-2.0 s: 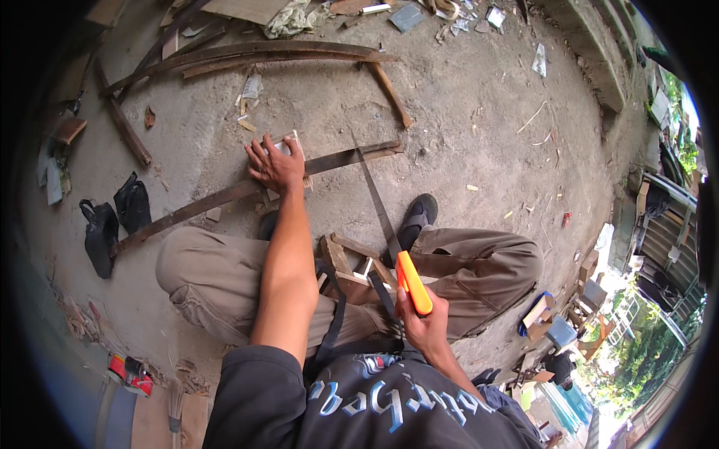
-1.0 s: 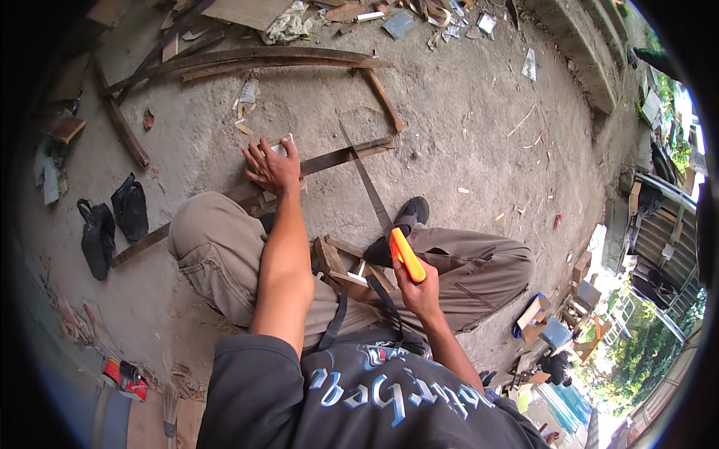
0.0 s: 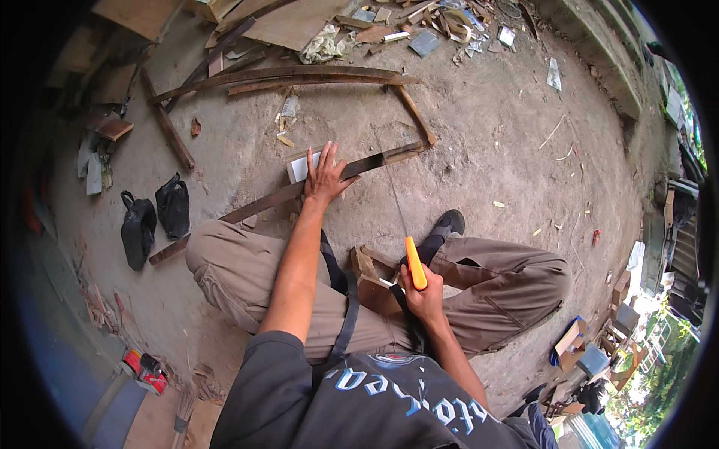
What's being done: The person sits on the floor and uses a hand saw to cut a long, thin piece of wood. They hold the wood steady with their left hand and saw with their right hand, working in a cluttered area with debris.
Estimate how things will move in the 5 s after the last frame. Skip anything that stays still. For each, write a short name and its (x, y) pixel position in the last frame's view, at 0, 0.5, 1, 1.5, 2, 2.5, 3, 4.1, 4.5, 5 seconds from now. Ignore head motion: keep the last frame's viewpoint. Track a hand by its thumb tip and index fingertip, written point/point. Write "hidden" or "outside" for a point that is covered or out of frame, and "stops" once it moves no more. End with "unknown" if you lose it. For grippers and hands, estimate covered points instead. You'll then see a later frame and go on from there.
hand saw with orange handle: (407, 233) (402, 238) (409, 248) (422, 238) (408, 249) (401, 237) (389, 236) (391, 182) (389, 200) (395, 215)
long thin dark wood strip: (288, 193) (287, 188) (290, 187) (276, 157) (285, 163) (275, 168) (273, 167) (281, 172) (285, 181) (276, 188)
left hand: (359, 178)/(343, 164) (355, 176)/(341, 161) (360, 176)/(348, 161) (352, 145)/(358, 134) (339, 167)/(344, 151) (342, 173)/(335, 152) (334, 153)/(319, 143) (338, 146)/(332, 142) (359, 157)/(339, 148) (355, 184)/(350, 166)
right hand: (403, 268)/(408, 274) (398, 271)/(400, 274) (403, 276)/(407, 283) (415, 279)/(415, 280) (405, 283)/(408, 288) (398, 273)/(405, 278) (387, 276)/(391, 279) (389, 212)/(392, 224) (383, 232)/(387, 237) (396, 253)/(397, 262)

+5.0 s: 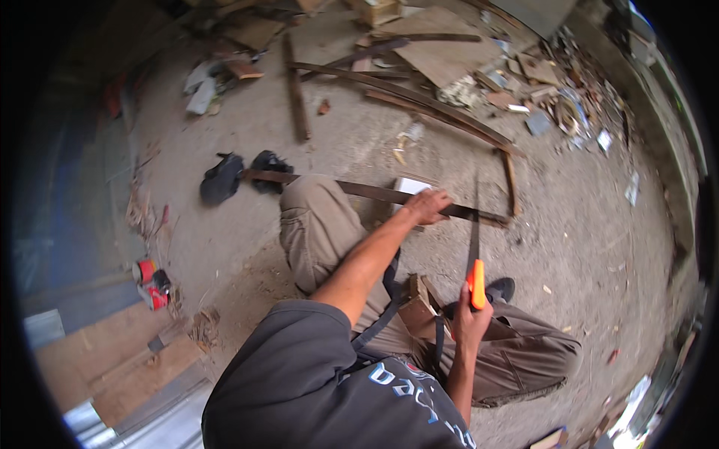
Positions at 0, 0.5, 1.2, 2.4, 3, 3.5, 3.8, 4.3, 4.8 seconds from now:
hand saw with orange handle: (475, 256) (465, 270) (460, 269) (468, 249) (490, 265) (475, 287) (475, 295) (464, 262) (464, 310)
long thin dark wood strip: (380, 194) (379, 205) (378, 211) stops
left hand: (446, 221)/(447, 205) (433, 229)/(437, 213) (424, 193)/(398, 181) stops
right hand: (463, 286)/(460, 295) (453, 298)/(452, 311) (445, 297)/(442, 309) (459, 276)/(460, 285) (476, 316)/(482, 312) (471, 326)/(470, 333) (471, 336)/(471, 341) (453, 289)/(454, 293) (452, 350)/(455, 353)

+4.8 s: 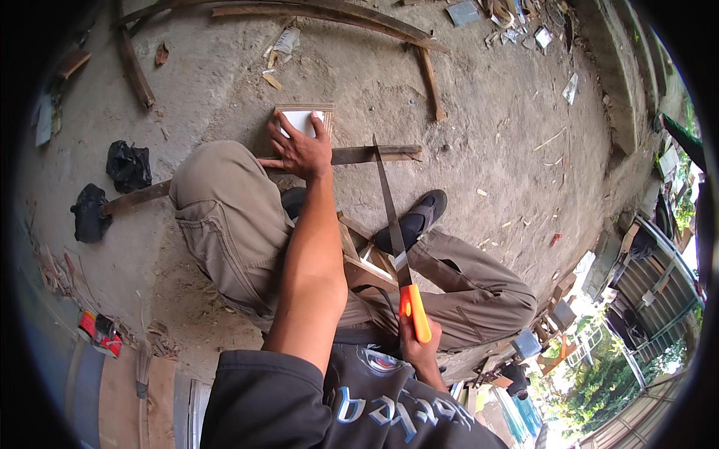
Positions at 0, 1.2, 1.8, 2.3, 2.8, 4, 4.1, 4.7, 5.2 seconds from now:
hand saw with orange handle: (401, 264) (393, 273) (398, 250) (395, 199) (393, 219) (397, 208) (393, 192) (403, 254) (404, 251)
left hand: (315, 115)/(277, 112) (306, 108)/(266, 104) (307, 113)/(270, 110) (313, 112)/(274, 108) (345, 131)/(338, 102) (337, 132)/(328, 99) stops
right hand: (401, 315)/(404, 317) (387, 300)/(388, 300) (391, 287)/(392, 287) (391, 245)/(393, 252) (387, 267)/(388, 272) (394, 249)/(396, 254) (388, 238)/(391, 246) (400, 288)/(399, 288) (401, 289)/(402, 286)

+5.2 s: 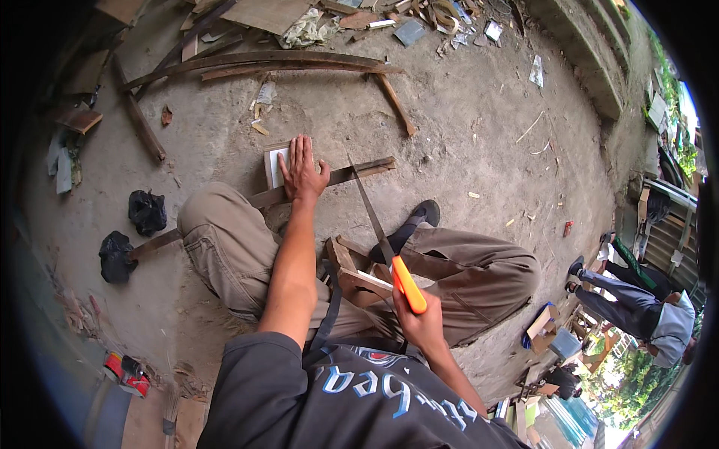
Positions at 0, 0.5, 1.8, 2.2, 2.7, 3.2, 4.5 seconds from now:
hand saw with orange handle: (389, 251) (364, 196) (382, 213) (367, 180) (364, 174) (364, 181) (371, 224)
long thin dark wood strip: (265, 199) (256, 199) (228, 143) (244, 149) (247, 148) (246, 152) (255, 156)
left hand: (320, 162)/(306, 136) (336, 170)/(310, 137) (278, 163)/(273, 142) (272, 154)/(267, 136) (283, 145)/(274, 126) (334, 142)/(317, 132) (317, 141)/(313, 143)
right hand: (391, 287)/(393, 285) (364, 228)/(369, 232) (390, 222)/(385, 233) (365, 208)/(368, 216) (355, 203)/(361, 211) (359, 217)/(362, 226) (367, 267)/(368, 269)

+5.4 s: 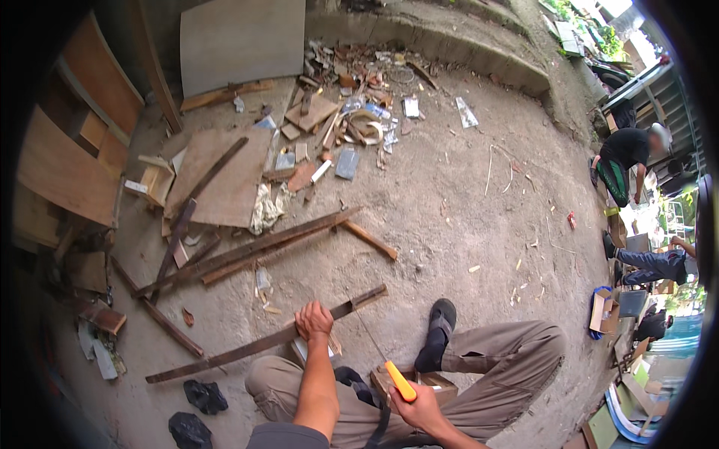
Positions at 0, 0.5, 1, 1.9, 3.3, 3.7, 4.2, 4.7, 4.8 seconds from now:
hand saw with orange handle: (384, 359) (366, 350) (395, 346) (387, 343) (378, 369) stops
long thin dark wood strip: (275, 339) (274, 335) (274, 338) (258, 343) (294, 381) (293, 383) (288, 385) (285, 376) (287, 376)
left hand: (323, 307)/(319, 308) (318, 300)/(316, 301) (317, 295)/(314, 298) (281, 331)/(260, 322) (329, 356)/(286, 320) (323, 355)/(274, 324) (321, 356)/(287, 349) (296, 360)/(278, 350) (300, 357)/(279, 350)
right hand: (387, 386)/(392, 384) (364, 388)/(370, 384) (407, 372)/(413, 371) (405, 369)/(414, 370) (400, 390)/(406, 383) (399, 391)/(410, 387) (397, 389)/(407, 383) (394, 390)/(399, 382) (395, 387)/(400, 378)

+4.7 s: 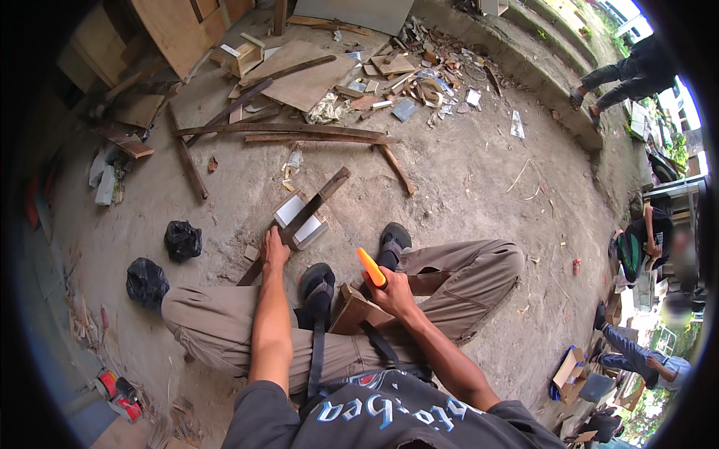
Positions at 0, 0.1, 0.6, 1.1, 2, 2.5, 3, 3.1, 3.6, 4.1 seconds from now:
hand saw with orange handle: (358, 249) (360, 249) (356, 239) (347, 215) (352, 215) (348, 203) (333, 199) (338, 203) (350, 219) (351, 210)
left hand: (286, 244)/(275, 227) (292, 241)/(277, 228) (285, 219)/(284, 233) (288, 225)/(290, 236) (286, 226)/(290, 236) (285, 229)/(288, 238) (285, 227)/(289, 237) (285, 227)/(289, 237) (284, 227)/(288, 237) (274, 223)/(270, 228)
right hand: (364, 275)/(372, 275) (366, 275)/(374, 274) (369, 270)/(380, 268) (356, 233)/(375, 238) (370, 237)/(387, 241) (359, 216)/(373, 218) (343, 216)/(359, 219) (346, 216)/(362, 225) (358, 243)/(371, 253) (362, 234)/(376, 246)

